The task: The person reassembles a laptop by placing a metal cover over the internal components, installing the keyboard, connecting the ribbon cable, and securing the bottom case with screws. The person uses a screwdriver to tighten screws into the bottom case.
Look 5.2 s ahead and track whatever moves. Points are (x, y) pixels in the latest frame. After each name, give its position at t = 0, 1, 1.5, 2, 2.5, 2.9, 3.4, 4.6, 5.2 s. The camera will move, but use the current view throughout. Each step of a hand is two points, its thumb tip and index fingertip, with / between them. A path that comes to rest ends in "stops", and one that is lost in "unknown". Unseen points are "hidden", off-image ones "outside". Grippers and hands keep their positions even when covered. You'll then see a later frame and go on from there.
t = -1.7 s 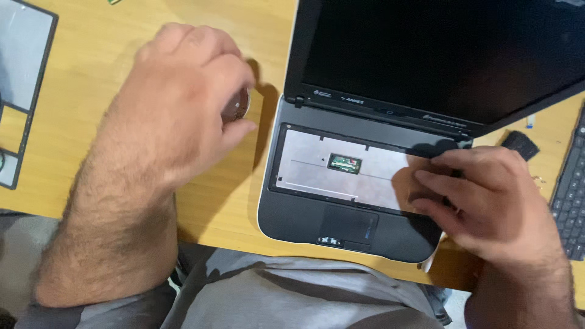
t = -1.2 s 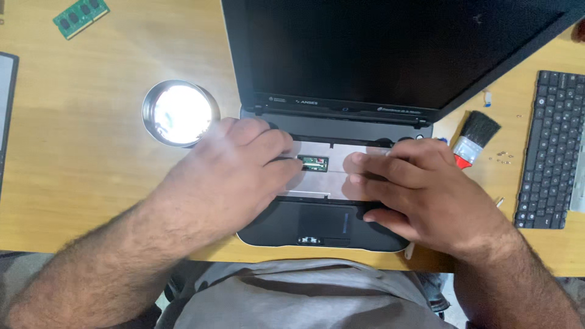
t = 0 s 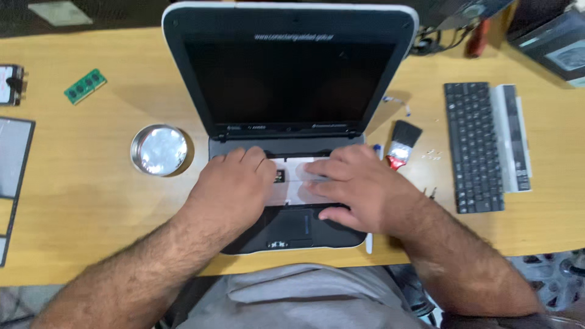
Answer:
black laptop keyboard: (473, 146) (473, 146) (473, 146) (473, 146) (473, 146) (471, 143) (486, 142) (269, 158) (301, 163)
round metal screw dish: (160, 151) (159, 151) (137, 143) (133, 140) stops
left hand: (261, 180)/(262, 176) (180, 188)/(157, 126) (150, 174)/(128, 117) (178, 163)/(163, 132) (227, 181)/(224, 169) (221, 179)/(219, 171) (221, 182)/(217, 178) (248, 183)/(244, 136) (241, 169)/(225, 146)
right hand: (320, 215)/(307, 191) (387, 240)/(385, 220) (400, 242)/(408, 240) (385, 244)/(395, 232) (440, 223)/(452, 206) (458, 203)/(501, 181) (462, 205)/(501, 176) (358, 233)/(312, 154) (406, 212)/(348, 152)

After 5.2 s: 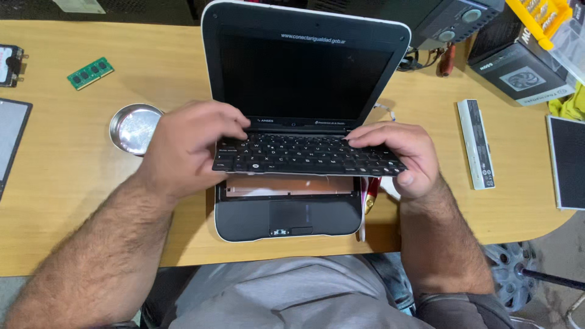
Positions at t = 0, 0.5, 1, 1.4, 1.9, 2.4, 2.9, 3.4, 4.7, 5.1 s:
black laptop keyboard: (308, 154) (313, 156) (299, 174) (293, 173) (290, 180) (287, 189) (276, 186) (282, 171) (290, 178) (290, 178)
round metal screw dish: (138, 129) (138, 129) (138, 129) (138, 129) (138, 129) (138, 129) (138, 129) (138, 129) (134, 121) (121, 127)
left hand: (257, 154)/(245, 132) (233, 154)/(262, 143) (241, 173)/(269, 147) (215, 177)/(263, 155) (218, 116)/(188, 76) (259, 189)/(256, 187) (254, 191)/(249, 190) (249, 169)/(248, 162) (162, 131)/(158, 98) (215, 88)/(210, 51)
right hand: (408, 187)/(351, 144) (382, 187)/(359, 138) (350, 183)/(337, 157) (335, 161)/(331, 157) (333, 182)/(324, 163) (357, 188)/(328, 170) (297, 183)/(271, 174) (335, 186)/(329, 156) (360, 244)/(371, 213) (362, 243)/(369, 211)

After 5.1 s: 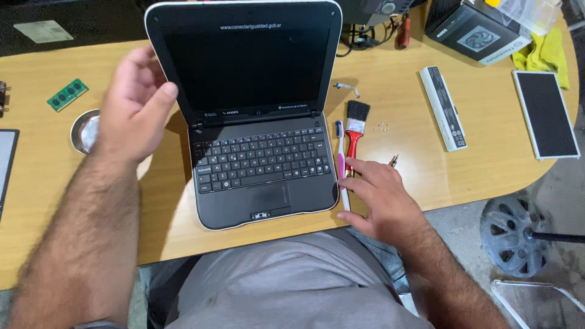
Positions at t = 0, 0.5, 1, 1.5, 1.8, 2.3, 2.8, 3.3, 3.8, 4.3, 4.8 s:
small black and white laptop: (256, 120) (244, 129) (230, 153) (251, 173) (260, 170) (255, 185) (240, 210) (239, 207) (255, 200) stops
black laptop keyboard: (261, 160) (261, 160) (261, 160) (261, 160) (261, 160) (261, 160) (261, 160) (261, 160) (261, 160) (253, 159) (245, 134)
left hand: (171, 87)/(160, 53) (146, 102)/(149, 100) (122, 150)/(122, 130) (195, 238)/(201, 236) (202, 263)/(216, 240) (225, 289)/(231, 285) outside/(259, 302) (249, 326)/(282, 272) unknown
right hand: (340, 216)/(341, 184) (340, 215)/(346, 196) (316, 270)/(306, 224) (343, 218)/(350, 160) (348, 177)/(356, 123) (327, 126)/(321, 98) (268, 148)/(254, 122) (278, 159)/(262, 134) (299, 185)/(268, 150) (294, 178)/(271, 154) (293, 135)/(290, 133)

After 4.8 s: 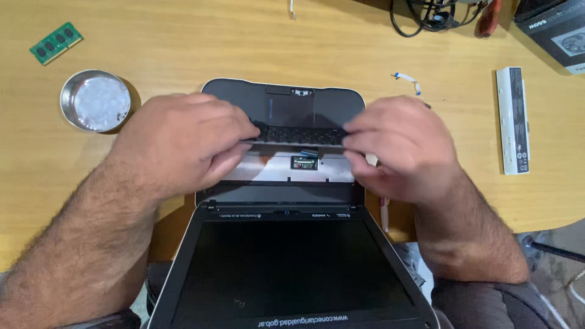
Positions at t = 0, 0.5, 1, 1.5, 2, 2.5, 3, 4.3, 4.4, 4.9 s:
black laptop keyboard: (285, 136) (291, 126) (296, 125) (304, 124) (301, 122) stops
left hand: (245, 143)/(254, 132) (243, 130)/(250, 119) (244, 128)/(247, 123) stops
right hand: (348, 150)/(346, 147) (318, 187)/(319, 150) (319, 161)/(308, 147) (312, 165)/(313, 160) (313, 165)/(309, 159) (313, 161)/(311, 157) (309, 157)/(301, 155) (312, 160)/(302, 160) (311, 160)/(302, 159) (313, 157)/(306, 155)

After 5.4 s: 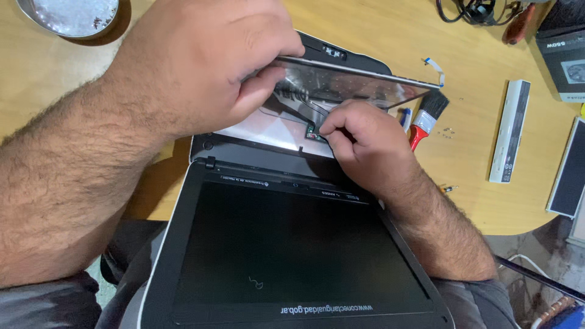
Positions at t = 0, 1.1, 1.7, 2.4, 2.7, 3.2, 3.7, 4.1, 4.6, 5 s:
black laptop keyboard: (329, 80) (310, 67) (314, 70) (313, 66) (314, 66) (314, 66) (315, 69) (319, 63) stops
left hand: (275, 62)/(287, 53) (313, 102)/(307, 114) (312, 110)/(304, 120) (305, 125)/(304, 125) (316, 126)/(309, 132) (297, 143)/(310, 132) (305, 139)/(306, 134) (308, 133)/(310, 129) (315, 141)/(315, 141) (316, 135)/(316, 128)
right hand: (331, 132)/(325, 128) (334, 133)/(325, 126) (334, 135)/(327, 133) (345, 123)/(332, 121) (346, 120)/(335, 121) (349, 118)/(337, 114) (346, 112)/(338, 111) (349, 110)/(340, 107) stops

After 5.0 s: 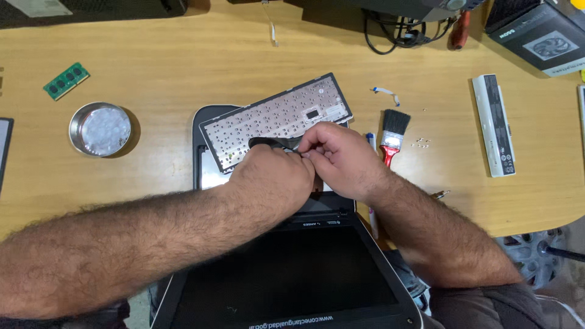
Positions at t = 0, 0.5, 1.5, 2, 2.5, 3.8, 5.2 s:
black laptop keyboard: (277, 122) (274, 122) (270, 129) (266, 130) (264, 130) (264, 130) (260, 127)
left hand: (290, 178)/(289, 173) (275, 168)/(269, 162) (273, 165)/(263, 177) (270, 155)/(274, 161) (272, 155)/(270, 164) (270, 159)/(276, 176) (269, 170)/(281, 173)
right hand: (309, 151)/(303, 150) (307, 171)/(301, 167) (311, 171)/(299, 171) (311, 169)/(300, 170) (312, 171)/(301, 172) (303, 172)/(292, 173) (306, 167)/(293, 168)

